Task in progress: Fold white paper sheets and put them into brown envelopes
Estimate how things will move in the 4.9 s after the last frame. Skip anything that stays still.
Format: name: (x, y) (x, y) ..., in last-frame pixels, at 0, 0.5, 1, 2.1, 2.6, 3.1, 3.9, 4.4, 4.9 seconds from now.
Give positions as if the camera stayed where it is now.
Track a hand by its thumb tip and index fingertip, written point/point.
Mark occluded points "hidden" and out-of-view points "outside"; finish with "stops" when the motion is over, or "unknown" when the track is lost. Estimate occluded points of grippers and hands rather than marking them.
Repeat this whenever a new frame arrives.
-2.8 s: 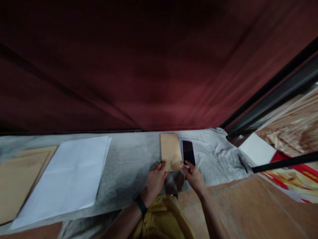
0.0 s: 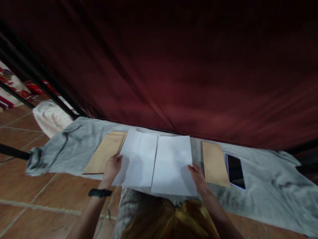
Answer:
white paper sheet: (173, 165) (176, 165) (175, 164) (178, 155) (177, 171) (178, 169) (180, 159) (176, 160) (175, 159)
left hand: (123, 156)/(123, 158) (122, 153)/(121, 150) (161, 157)/(157, 154) (161, 165)/(169, 163) (152, 176)/(165, 172) (184, 170)/(186, 161) (166, 167)/(164, 167) (160, 161)/(158, 163) (161, 158)/(158, 159)

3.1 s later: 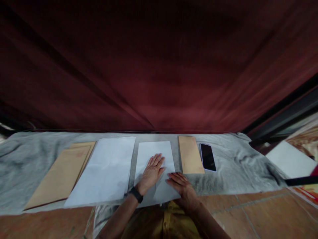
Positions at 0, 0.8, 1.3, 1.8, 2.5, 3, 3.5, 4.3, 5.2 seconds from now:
white paper sheet: (157, 171) (156, 160) (154, 161) stops
left hand: (163, 169)/(165, 160) (140, 172)/(141, 172) (136, 167)/(136, 169) (137, 163)/(135, 165) (138, 162)/(137, 162) (138, 162)/(137, 162) (153, 170)/(152, 158) (156, 171)/(156, 161) (158, 180)/(157, 168)
right hand: (170, 200)/(166, 182) (174, 170)/(170, 169) (170, 161)/(169, 163) (169, 159)/(171, 155) (168, 158)/(170, 153) (154, 163)/(153, 154) (155, 165)/(153, 155) (160, 167)/(158, 158) (164, 170)/(166, 159)

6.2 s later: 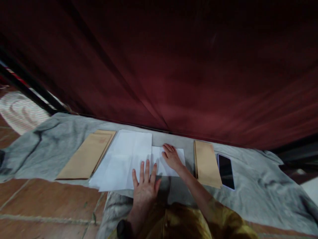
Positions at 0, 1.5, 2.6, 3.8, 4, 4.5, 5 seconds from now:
left hand: (158, 180)/(157, 166) (148, 177)/(149, 165) (165, 191)/(165, 178) (164, 190)/(165, 176) (164, 190)/(165, 176) (162, 188)/(161, 173) (171, 168)/(166, 155)
right hand: (164, 154)/(162, 147) (178, 155)/(179, 158) (159, 166)/(155, 159) (171, 157)/(173, 149) (167, 171)/(166, 161) (170, 179)/(170, 167) (171, 180)/(170, 169)

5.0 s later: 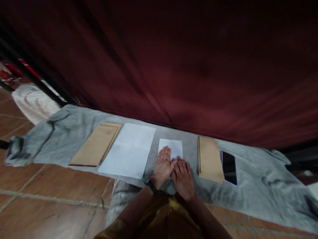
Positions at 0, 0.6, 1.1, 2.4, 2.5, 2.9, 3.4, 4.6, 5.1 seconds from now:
white paper sheet: (170, 157) (171, 159) (171, 159) (171, 158) (170, 158) (170, 157) (171, 158) (169, 165) (169, 162)
left hand: (174, 161)/(170, 149) (172, 162)/(170, 150) (172, 162)/(170, 150) (177, 197)/(178, 182) (176, 197)/(178, 181) (172, 195)/(175, 179) (160, 185)/(163, 173) (166, 174)/(169, 164) (159, 183)/(163, 174)
right hand: (173, 172)/(173, 162) (179, 176)/(179, 165) (174, 154)/(174, 146) (174, 172)/(173, 161) (175, 173)/(174, 162) (176, 172)/(175, 161) (179, 173)/(180, 162) (174, 186)/(167, 179) (183, 176)/(178, 173)

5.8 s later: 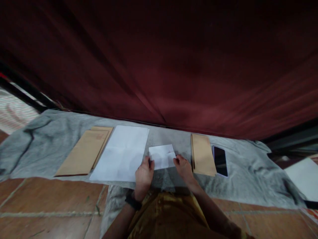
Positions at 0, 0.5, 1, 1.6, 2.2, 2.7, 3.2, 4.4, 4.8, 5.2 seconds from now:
left hand: (151, 162)/(150, 159) (163, 173)/(164, 161) (164, 168)/(162, 155) (166, 168)/(164, 155) (162, 170)/(157, 157) (162, 179)/(161, 167) (163, 179)/(160, 168) (161, 178)/(161, 165) stops
right hand: (176, 160)/(175, 161) (174, 157)/(174, 159) (173, 152)/(174, 152) (172, 151)/(173, 147) (163, 159)/(164, 149) (164, 160)/(163, 151) (152, 162)/(148, 154) (175, 155)/(176, 146) (164, 174)/(163, 162) (174, 170)/(173, 159)

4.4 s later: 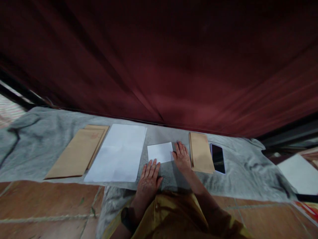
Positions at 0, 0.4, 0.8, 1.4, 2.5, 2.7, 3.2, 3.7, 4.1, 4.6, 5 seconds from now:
white paper sheet: (160, 153) (161, 153) (161, 153) (160, 153) (166, 158) (164, 157) stops
left hand: (160, 176)/(159, 164) (159, 176)/(159, 164) (160, 176)/(159, 163) (151, 160)/(148, 152) (154, 158)/(151, 145) (152, 157)/(150, 144) (149, 155)/(147, 144) (172, 175)/(167, 160) (167, 179)/(161, 161) (168, 166)/(166, 153) (164, 161)/(161, 150)
right hand: (173, 153)/(175, 144) (163, 173)/(161, 161) (172, 169)/(172, 158) (163, 167)/(162, 158) (182, 159)/(181, 156) (179, 164)/(177, 157) (165, 166)/(164, 156) (168, 165)/(166, 156) (169, 166)/(170, 155) (173, 165)/(175, 155) (173, 164)/(175, 154)

